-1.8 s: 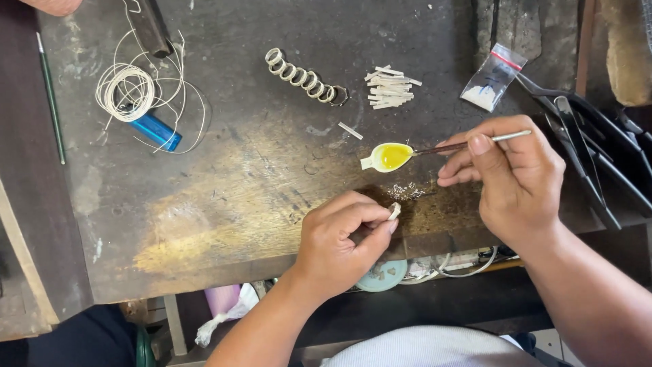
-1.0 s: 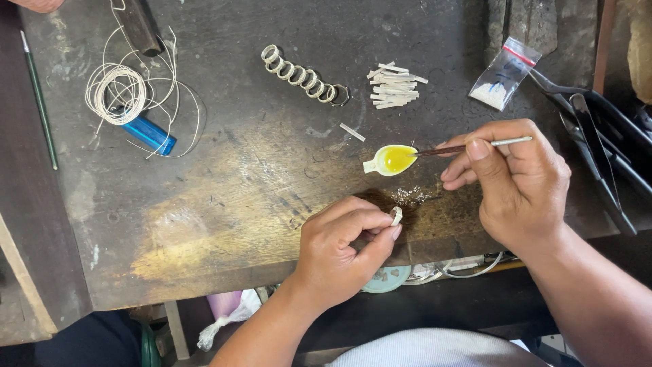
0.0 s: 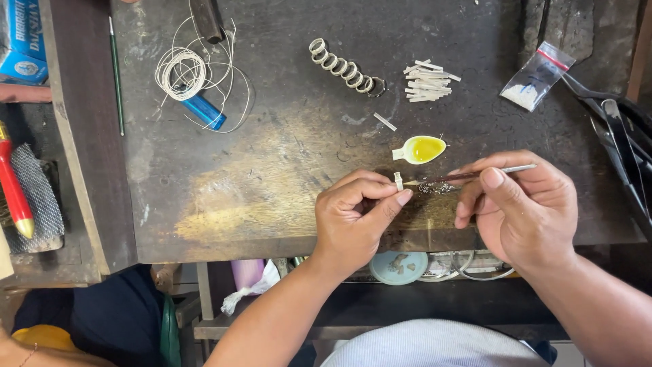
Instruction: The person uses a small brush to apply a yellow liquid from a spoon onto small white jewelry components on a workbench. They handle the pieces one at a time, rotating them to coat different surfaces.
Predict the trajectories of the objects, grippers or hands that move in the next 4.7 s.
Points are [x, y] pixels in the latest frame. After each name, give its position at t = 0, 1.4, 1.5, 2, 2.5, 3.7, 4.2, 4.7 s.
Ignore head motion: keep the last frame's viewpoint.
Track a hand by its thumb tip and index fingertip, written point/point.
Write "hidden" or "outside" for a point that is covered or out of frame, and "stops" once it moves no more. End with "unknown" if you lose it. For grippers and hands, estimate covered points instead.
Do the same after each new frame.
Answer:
thin brown brush with pale end: [471, 175] [494, 144] [493, 144] [487, 179] [478, 181] [491, 179] stops
small silver-white ring: [398, 181] [416, 188] [416, 189] [413, 203] [415, 205] [417, 196] stops
left hand: [407, 194]/[399, 197] [406, 193]/[411, 188] [405, 194]/[410, 188] [406, 198]/[416, 193] [405, 198]/[419, 195] [411, 200]/[411, 199] stops
right hand: [488, 175]/[472, 174] [499, 138]/[496, 140] [498, 139]/[496, 141] [500, 166]/[492, 174] [489, 170]/[482, 179] [502, 170]/[494, 175] [498, 172]/[491, 176] [497, 172]/[491, 176]

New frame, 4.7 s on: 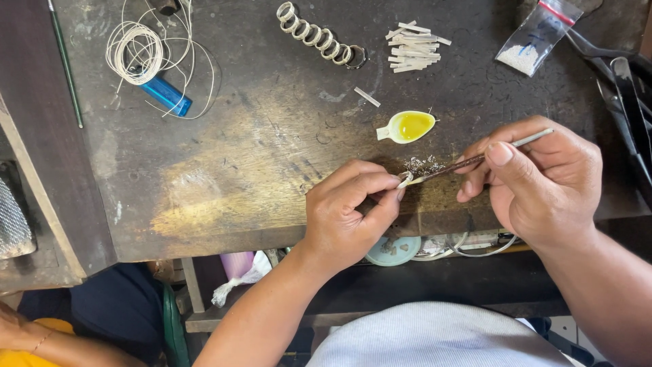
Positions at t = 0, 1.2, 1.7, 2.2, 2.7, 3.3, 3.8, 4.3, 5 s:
thin brown brush with pale end: [481, 158] [498, 145] [486, 141] [488, 142] [496, 140] [490, 151] [477, 152] [480, 152] [482, 157]
right hand: [491, 149]/[484, 153] [506, 136]/[497, 142] [486, 129]/[482, 138] [488, 128]/[483, 137] [497, 121]/[495, 136] [498, 135]/[492, 149] [487, 143]/[479, 151] [491, 142]/[483, 149] [493, 149]/[479, 148]

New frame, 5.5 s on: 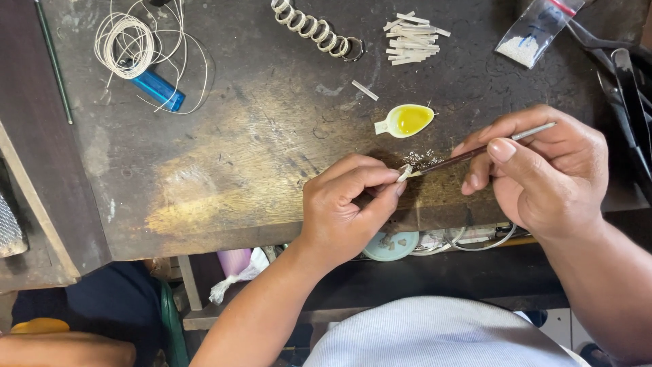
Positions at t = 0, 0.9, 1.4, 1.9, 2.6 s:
right hand: [492, 143]/[478, 142] [497, 144]/[485, 142] [491, 145]/[481, 145] [490, 146]/[481, 148] [504, 139]/[496, 141]

